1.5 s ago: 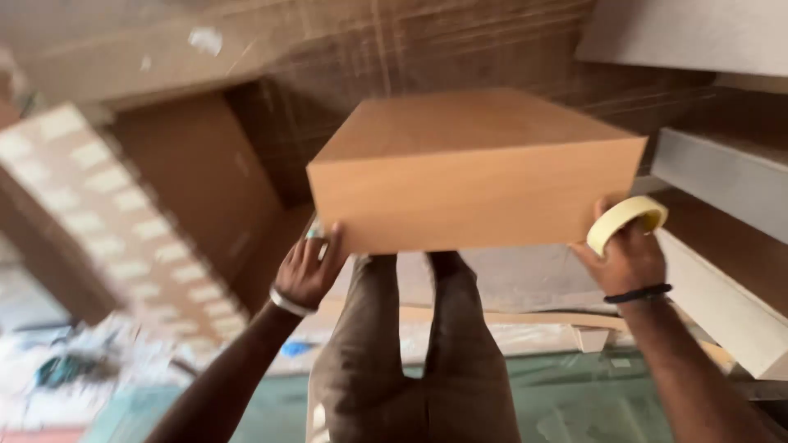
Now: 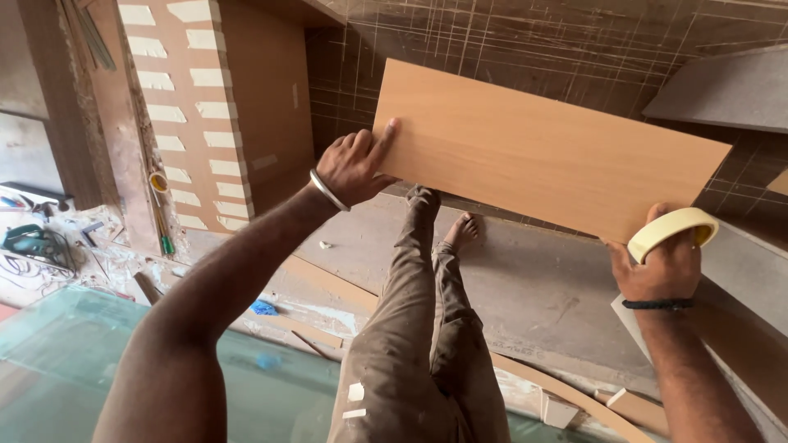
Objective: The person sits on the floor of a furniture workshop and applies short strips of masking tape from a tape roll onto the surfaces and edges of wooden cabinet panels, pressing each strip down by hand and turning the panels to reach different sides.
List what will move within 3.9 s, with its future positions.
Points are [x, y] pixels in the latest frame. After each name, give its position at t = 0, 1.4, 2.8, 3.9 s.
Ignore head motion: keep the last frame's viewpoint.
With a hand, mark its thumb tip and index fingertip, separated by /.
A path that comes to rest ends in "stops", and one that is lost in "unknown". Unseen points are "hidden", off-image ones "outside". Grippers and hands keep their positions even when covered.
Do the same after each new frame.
wooden drawer box: [542, 154] [541, 220] [537, 207] [496, 180]
cream masking tape roll: [674, 234] [622, 198] [686, 252] [383, 263]
left hand: [397, 184]/[392, 117] [512, 166]/[516, 138] [401, 162]/[382, 167] [374, 252]/[378, 227]
right hand: [605, 239]/[658, 210] [574, 204]/[599, 191] [658, 242]/[665, 258] [373, 280]/[380, 264]

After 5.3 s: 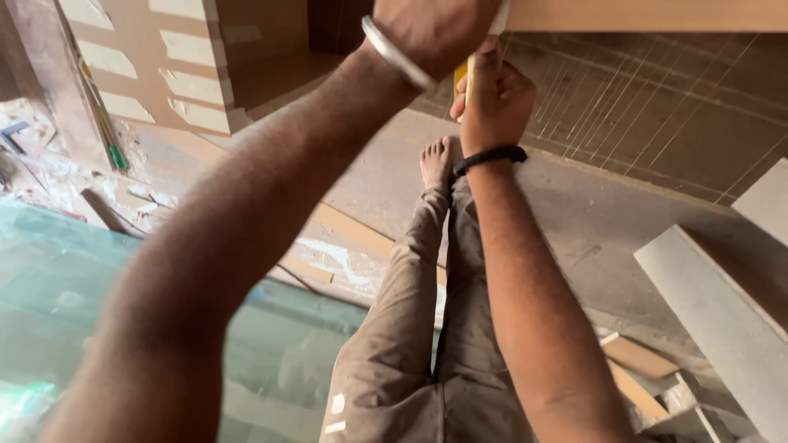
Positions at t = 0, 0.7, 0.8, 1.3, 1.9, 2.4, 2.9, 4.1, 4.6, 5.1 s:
cream masking tape roll: [465, 84] [451, 132] [476, 117] [466, 82] [458, 143] [474, 84] [468, 73] [501, 62] [513, 49] [547, 60]
right hand: [489, 43]/[464, 93] [465, 118]/[448, 128] [455, 129]/[455, 115] [488, 50]/[463, 78] [514, 76]/[479, 95] [441, 149]/[437, 91] [444, 131]/[439, 108] [507, 44]/[479, 63] [516, 35]/[482, 53] outside/[508, 19]

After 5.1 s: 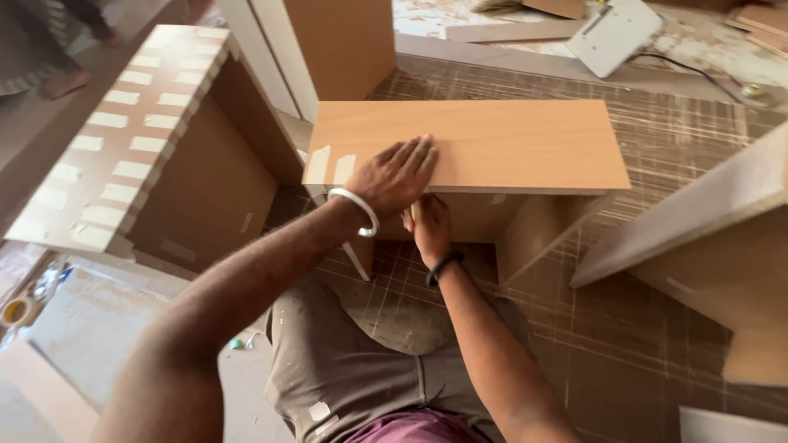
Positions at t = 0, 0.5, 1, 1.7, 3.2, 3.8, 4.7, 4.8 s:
cream masking tape roll: [431, 219] [447, 222] [442, 222] [448, 229] [490, 215] [459, 218] [491, 218] [499, 216]
left hand: [420, 173]/[430, 143] [442, 220]/[441, 204] [460, 158]/[467, 122] [454, 195]/[455, 145] [494, 175]/[485, 173] [494, 164]/[510, 136] [537, 157]/[546, 113] [529, 195]/[556, 139]
right hand: [420, 191]/[410, 214] [434, 239]/[427, 232] [449, 209]/[433, 224] [440, 236]/[432, 224] [482, 239]/[468, 230] [492, 183]/[478, 191] [514, 203]/[496, 221] [514, 197]/[503, 207]

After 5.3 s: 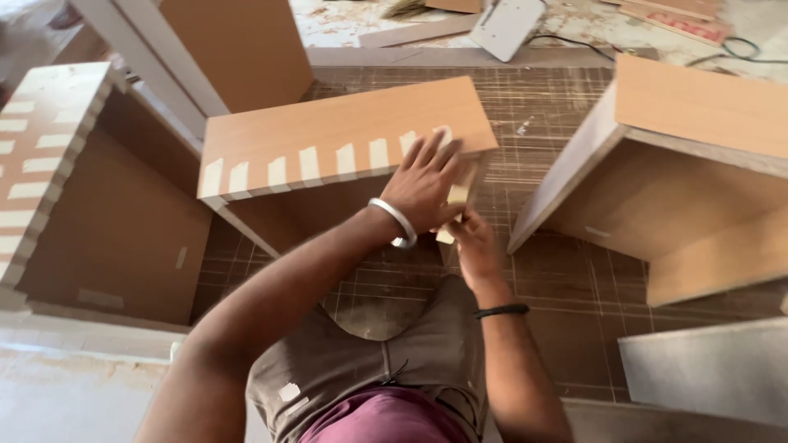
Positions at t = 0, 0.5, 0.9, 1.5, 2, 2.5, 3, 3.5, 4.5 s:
cream masking tape roll: [453, 214] [463, 208] [462, 220] [434, 247] [422, 333] [435, 285] [451, 208] [428, 204] hidden
left hand: [465, 209]/[464, 154] [465, 119]/[461, 111] [496, 172]/[492, 119] [485, 170]/[478, 108] [499, 161]/[506, 120] [472, 180]/[473, 131] [452, 181]/[444, 176] [455, 162]/[459, 115] [330, 271]/[334, 238]
right hand: [449, 215]/[441, 214] [478, 180]/[461, 203] [481, 182]/[468, 208] [454, 214]/[451, 225] [435, 305]/[434, 321] [427, 292]/[425, 282] [453, 213]/[442, 195] [445, 178]/[438, 178] unknown

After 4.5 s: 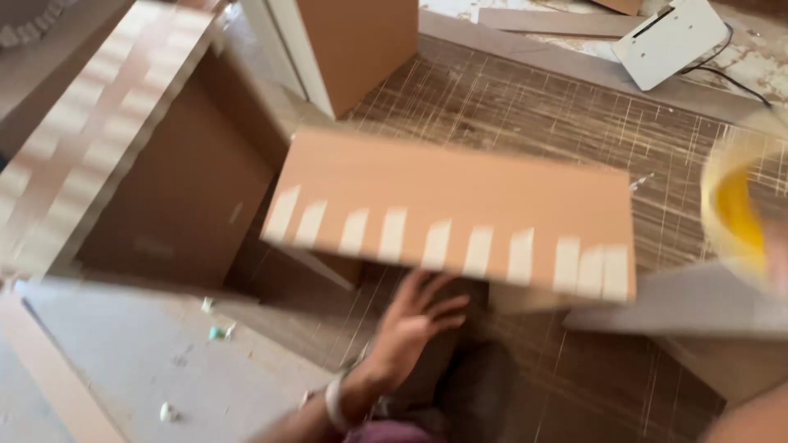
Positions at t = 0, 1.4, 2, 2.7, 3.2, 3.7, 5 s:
wooden drawer box: [456, 215] [465, 162] [460, 168] [467, 195] [451, 221] [435, 208] [448, 200]
cream masking tape roll: hidden hidden [491, 189] [429, 274] [403, 296] [421, 274] [554, 292]
left hand: [423, 317]/[436, 270] [421, 150]/[420, 152] [418, 111]/[425, 124] [477, 149]/[460, 168] [480, 188]/[443, 200] [479, 198]/[437, 198] [338, 174]/[329, 169]

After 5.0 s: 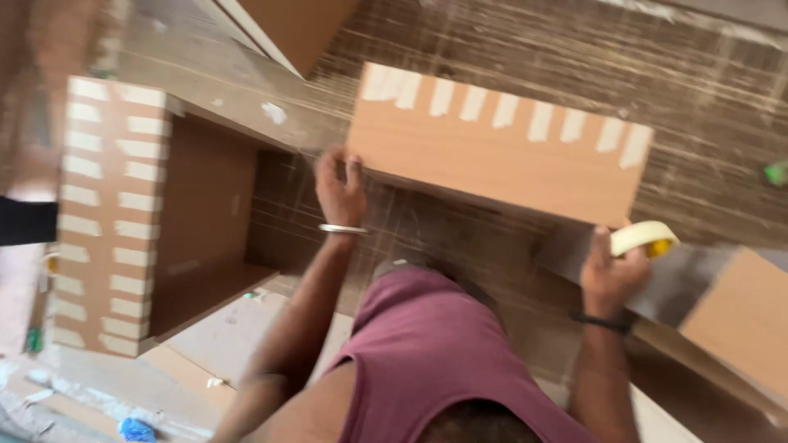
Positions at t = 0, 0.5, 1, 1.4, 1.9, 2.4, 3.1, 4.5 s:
wooden drawer box: [499, 144] [472, 120] [472, 120] [487, 115] [484, 95] [518, 106] [506, 87] [540, 67]
cream masking tape roll: [644, 242] [519, 242] [572, 284] [665, 196] [670, 169] [677, 177] [669, 171] [686, 132]
left hand: [356, 157]/[343, 150] [519, 251]/[526, 224] [300, 159]/[301, 137] [353, 143]/[326, 126] [546, 198]/[492, 178] [377, 144]/[363, 128] [532, 170]/[552, 157] [429, 128]/[450, 101]
right hand: [605, 232]/[615, 234] [504, 261]/[496, 255] [571, 290]/[566, 277] [625, 185]/[642, 197] [626, 162]/[639, 172] [637, 177]/[650, 188] [635, 165]/[647, 177] [650, 141]/[666, 145]

